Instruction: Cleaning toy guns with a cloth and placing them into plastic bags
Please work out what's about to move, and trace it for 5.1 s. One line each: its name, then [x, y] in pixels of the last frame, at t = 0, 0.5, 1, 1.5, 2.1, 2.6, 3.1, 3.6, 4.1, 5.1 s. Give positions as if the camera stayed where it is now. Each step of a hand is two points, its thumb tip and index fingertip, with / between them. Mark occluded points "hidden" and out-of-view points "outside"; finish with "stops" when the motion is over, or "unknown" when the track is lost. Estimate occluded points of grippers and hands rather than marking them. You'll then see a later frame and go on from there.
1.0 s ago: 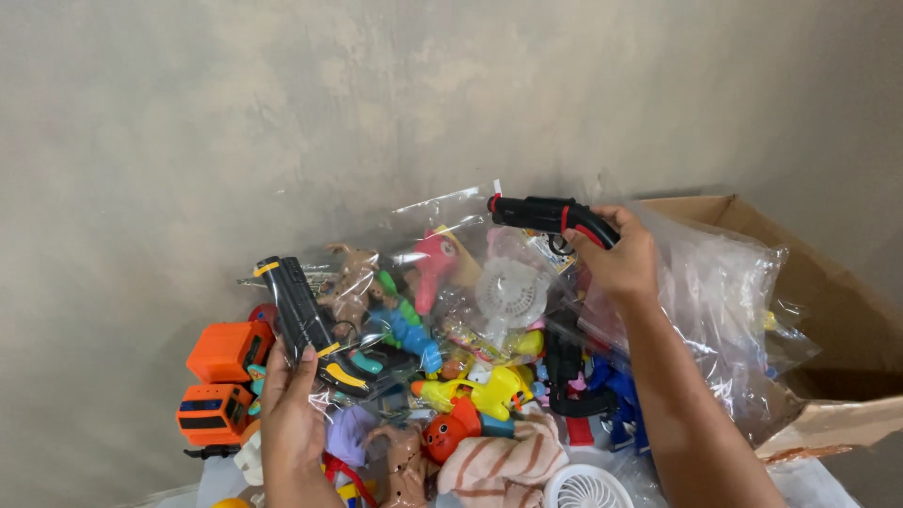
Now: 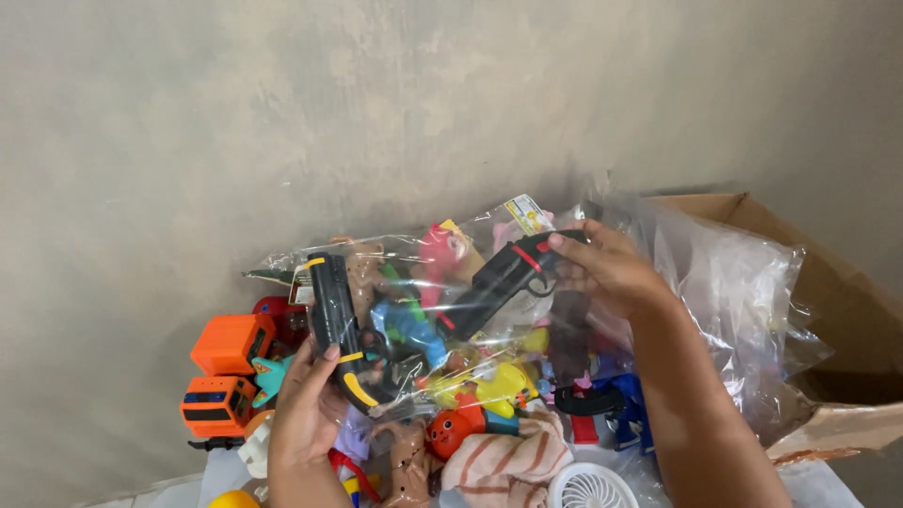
black toy gun with yellow trim: [339, 333] [352, 338] [354, 340] [360, 347] [364, 349] [371, 356] [369, 357] [324, 344] [346, 340] [364, 337]
black toy gun with red trim: [508, 277] [490, 311] [492, 300] [465, 344] [468, 337] [444, 345] [431, 337] [373, 302] [384, 289] [393, 296]
clear plastic bag: [451, 313] [463, 322] [464, 323] [465, 329] [459, 333] [464, 337] [459, 333] [430, 265] [430, 242] [460, 248]
left hand: [335, 352]/[342, 321] [350, 359]/[358, 327] [352, 357]/[359, 318] [360, 357]/[360, 318] [365, 359]/[367, 317] [376, 375]/[384, 339] [375, 370]/[379, 345] [330, 353]/[335, 330] [355, 345]/[354, 321] [370, 341]/[380, 328]
right hand: [561, 245]/[558, 236] [534, 266]/[525, 276] [550, 274]/[518, 278] [545, 363]/[490, 299] [502, 330]/[496, 331] [494, 353]/[481, 346] [496, 333]/[464, 321] [575, 184]/[566, 168] [488, 270]/[477, 286] [494, 295]/[489, 278]

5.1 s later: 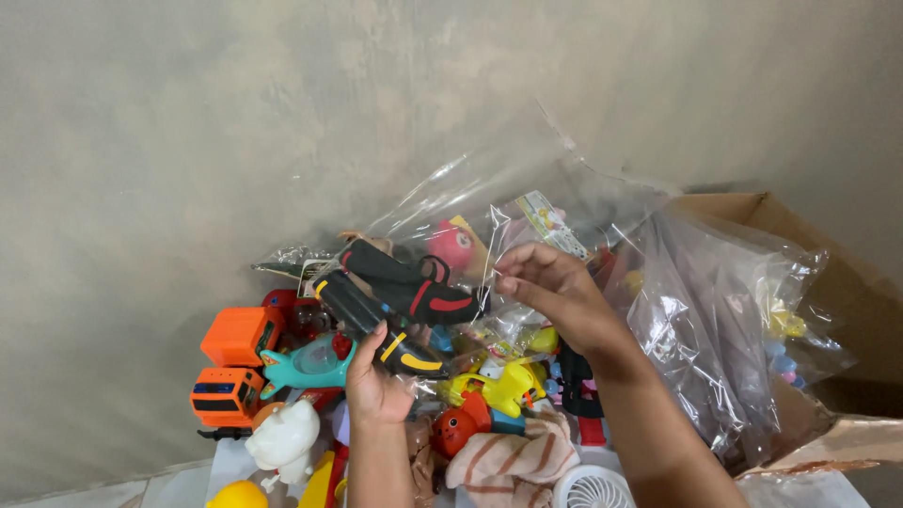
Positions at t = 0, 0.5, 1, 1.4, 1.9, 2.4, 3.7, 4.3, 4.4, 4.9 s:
black toy gun with yellow trim: [374, 327] [453, 334] [464, 337] [465, 337] [467, 342] [469, 341] [462, 338] [494, 292] [494, 275] [495, 230]
black toy gun with red trim: [404, 286] [454, 290] [471, 300] [472, 300] [468, 300] [470, 296] [464, 306] [492, 262] [496, 244] [503, 201]
clear plastic bag: [473, 240] [495, 193] [506, 208] [494, 214] [475, 202] [472, 205] [461, 198] [497, 169] [509, 156] [526, 132]
left hand: [380, 331]/[391, 319] [387, 331]/[378, 298] [395, 347]/[387, 334] [393, 338]/[387, 327] [400, 336]/[402, 317] [399, 331]/[404, 326] [392, 330]/[394, 307] [376, 322]/[368, 299] stops
right hand: [506, 289]/[501, 272] [540, 240]/[536, 237] [545, 246]/[548, 221] [545, 242]/[545, 229] [545, 250]/[532, 239] [541, 251]/[537, 244] [533, 264]/[534, 261] [561, 216]/[567, 223] [573, 210]/[574, 218] [578, 176]/[581, 186]

